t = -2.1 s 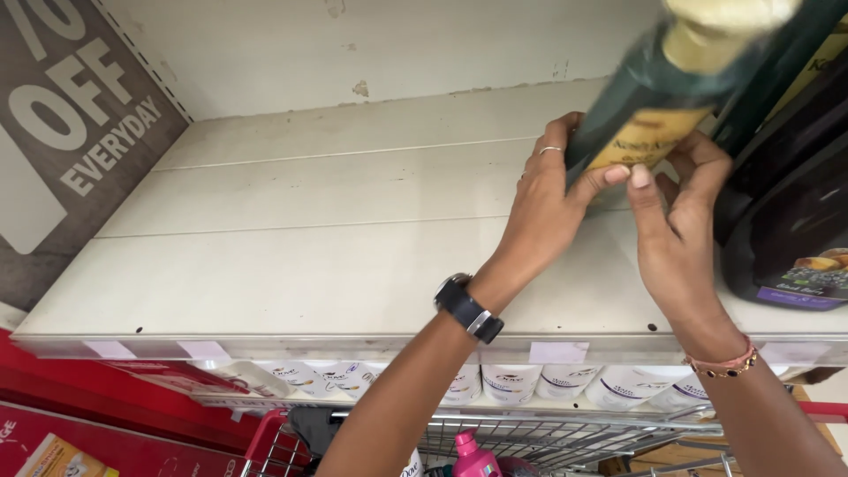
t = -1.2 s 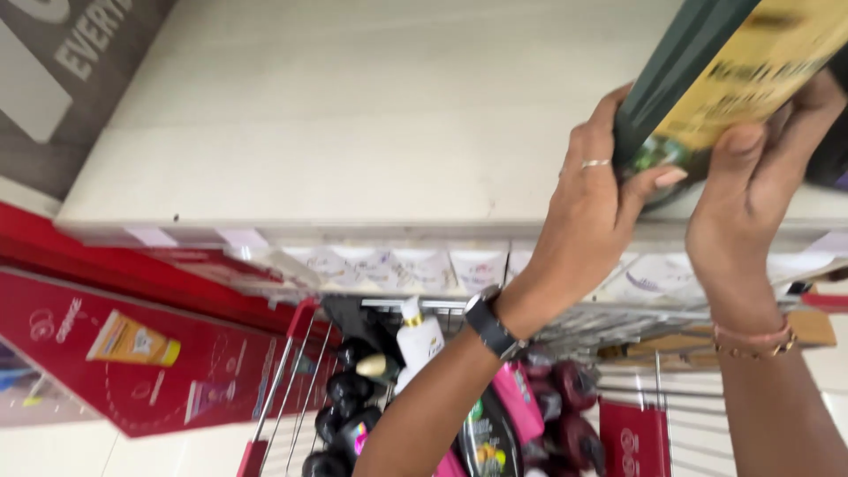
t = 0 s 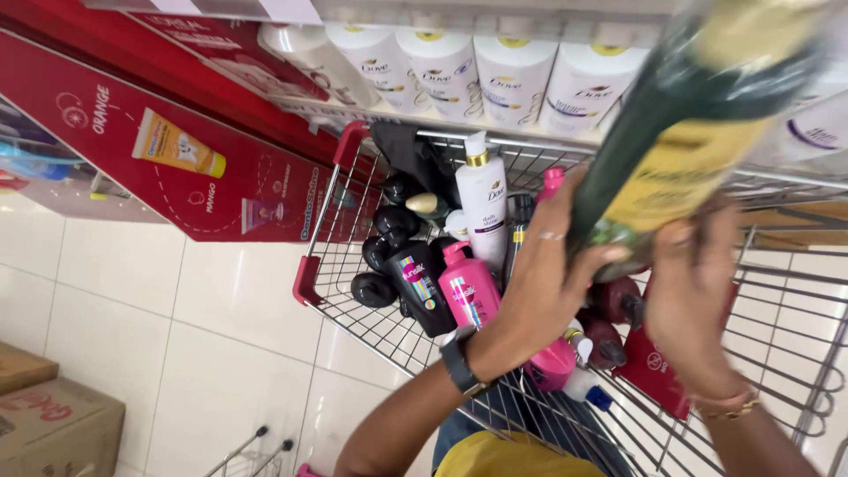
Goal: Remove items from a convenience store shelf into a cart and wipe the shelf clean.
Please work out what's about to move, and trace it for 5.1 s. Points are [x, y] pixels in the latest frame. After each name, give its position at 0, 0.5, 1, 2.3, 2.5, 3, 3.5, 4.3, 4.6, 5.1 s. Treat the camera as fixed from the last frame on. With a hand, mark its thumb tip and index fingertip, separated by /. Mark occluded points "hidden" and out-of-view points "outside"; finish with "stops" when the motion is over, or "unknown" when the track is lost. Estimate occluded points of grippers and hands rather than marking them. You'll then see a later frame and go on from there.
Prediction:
green Kesh King shampoo bottle: [682, 146] [517, 260] [508, 247] hidden hidden hidden hidden [531, 243] stops
black Nyle shampoo bottle: hidden hidden hidden hidden hidden hidden hidden [652, 251] [633, 246] [677, 215]
left hand: [618, 246]/[574, 175] [511, 304]/[490, 274] [521, 291]/[481, 255] outside outside outside outside [621, 288]/[604, 258] [610, 292]/[585, 257] [691, 242]/[682, 193]
right hand: [678, 223]/[688, 180] [532, 304]/[549, 284] [531, 298]/[560, 268] unknown

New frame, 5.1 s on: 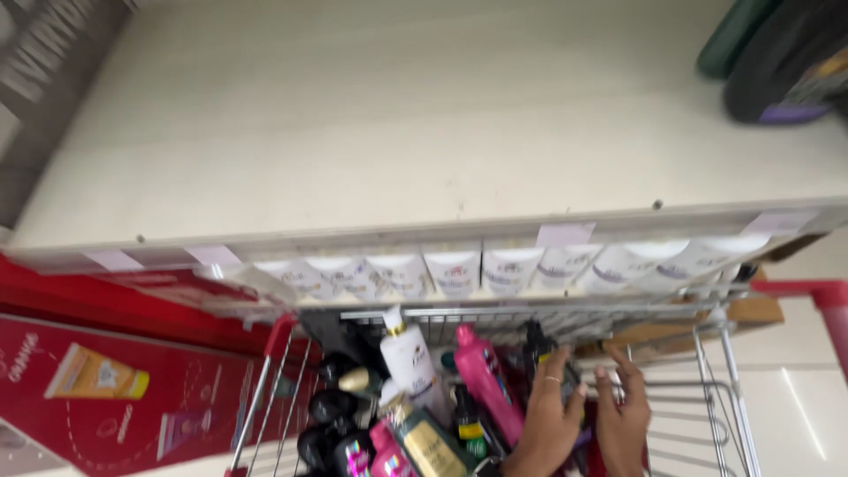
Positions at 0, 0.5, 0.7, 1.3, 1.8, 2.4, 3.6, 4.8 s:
black Nyle shampoo bottle: [791, 69] [791, 69] [791, 69] outside outside [846, 58] [521, 402] hidden
green Kesh King shampoo bottle: [731, 37] [731, 37] [731, 37] [731, 37] [731, 37] [731, 37] hidden outside
left hand: [582, 389]/[560, 347] [766, 178]/[718, 94] [800, 83]/[726, 19] [816, 60]/[705, 35] [788, 29]/[727, 41] [796, 87]/[715, 99] [538, 436]/[496, 405] outside
right hand: [600, 370]/[613, 351] [773, 203]/[789, 182] [847, 116]/outside outside [844, 78]/outside outside [534, 420]/[555, 399] outside

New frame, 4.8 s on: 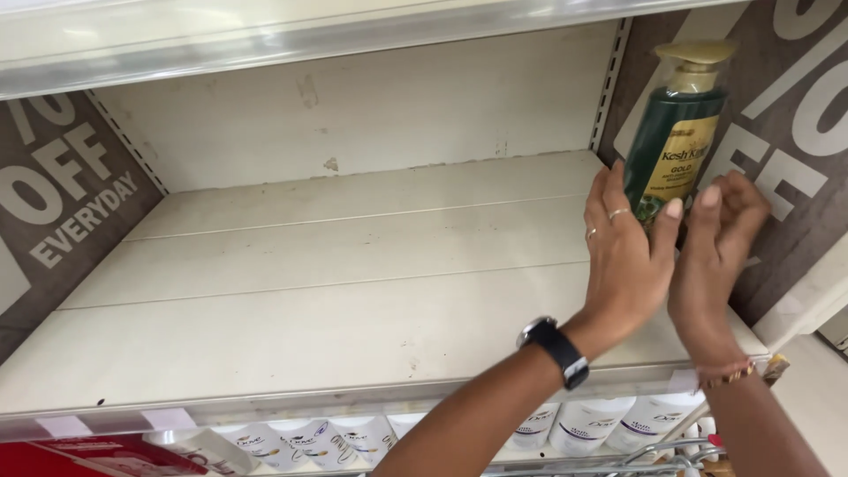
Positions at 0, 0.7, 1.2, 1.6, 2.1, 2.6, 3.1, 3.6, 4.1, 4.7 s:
green Kesh King shampoo bottle: [673, 146] [679, 159] [688, 214] [651, 341] outside outside outside outside outside outside
left hand: [678, 205]/[611, 167] [636, 195]/[616, 208] [633, 265]/[608, 263] [605, 412]/[576, 369] outside outside outside outside outside outside
right hand: [708, 196]/[727, 180] [671, 188]/[690, 188] [656, 268]/[684, 258] [664, 393]/[665, 362] outside outside outside outside outside outside

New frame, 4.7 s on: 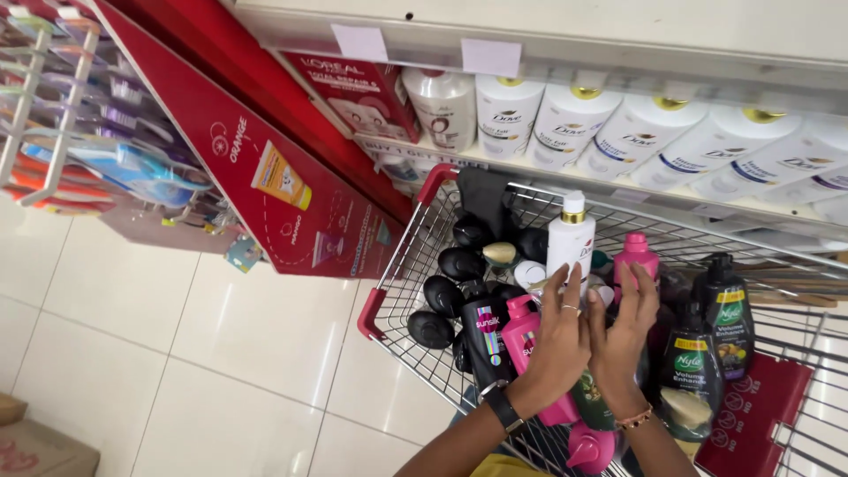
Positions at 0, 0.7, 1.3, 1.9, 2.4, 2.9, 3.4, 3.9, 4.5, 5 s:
dark grey cloth: [484, 195] [484, 195] [495, 203] [495, 200] [489, 213] [592, 166] [738, 77] outside [800, 95] [808, 50]
left hand: [587, 313]/[578, 267] [494, 256]/[479, 219] [473, 233]/[459, 199] [473, 234]/[465, 199] [464, 239]/[439, 161] [535, 188]/[530, 61] [715, 81]/outside [817, 176]/outside [797, 164]/outside [824, 49]/outside
right hand: [594, 295]/[625, 266] [496, 243]/[509, 217] [481, 219]/[505, 209] [486, 229]/[496, 219] [513, 246]/[527, 232] [616, 201]/[635, 169] [582, 195]/[739, 99] [739, 173]/outside [742, 146]/[840, 73] [822, 24]/outside

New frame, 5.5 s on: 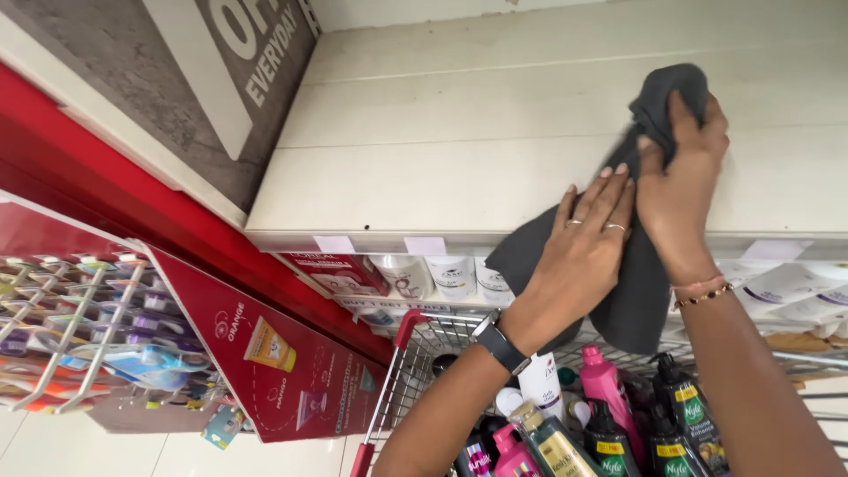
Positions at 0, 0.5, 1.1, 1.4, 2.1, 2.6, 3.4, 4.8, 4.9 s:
dark grey cloth: [633, 225] [619, 270] [569, 273] stops
left hand: [618, 232]/[628, 183] [621, 232]/[618, 197] [534, 475]/[540, 442] outside outside outside outside outside outside
right hand: [647, 144]/[673, 94] [644, 224]/[639, 200] [546, 476]/[544, 455] outside outside outside outside outside outside

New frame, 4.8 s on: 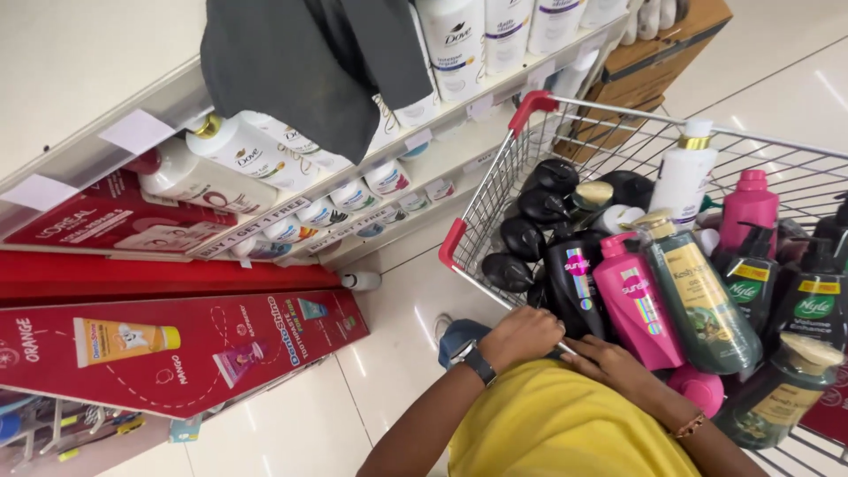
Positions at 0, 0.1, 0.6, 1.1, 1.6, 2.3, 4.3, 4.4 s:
dark grey cloth: [311, 66] [311, 66] [311, 66] outside outside outside outside outside
left hand: [552, 335]/[548, 334] [557, 337]/[554, 334] [537, 280]/[548, 231] [335, 80]/[309, 28] [415, 62]/outside [457, 70]/outside unknown
right hand: [567, 362]/[560, 343] [571, 363]/[565, 346] [540, 283]/[541, 266] [321, 19]/outside outside outside outside outside

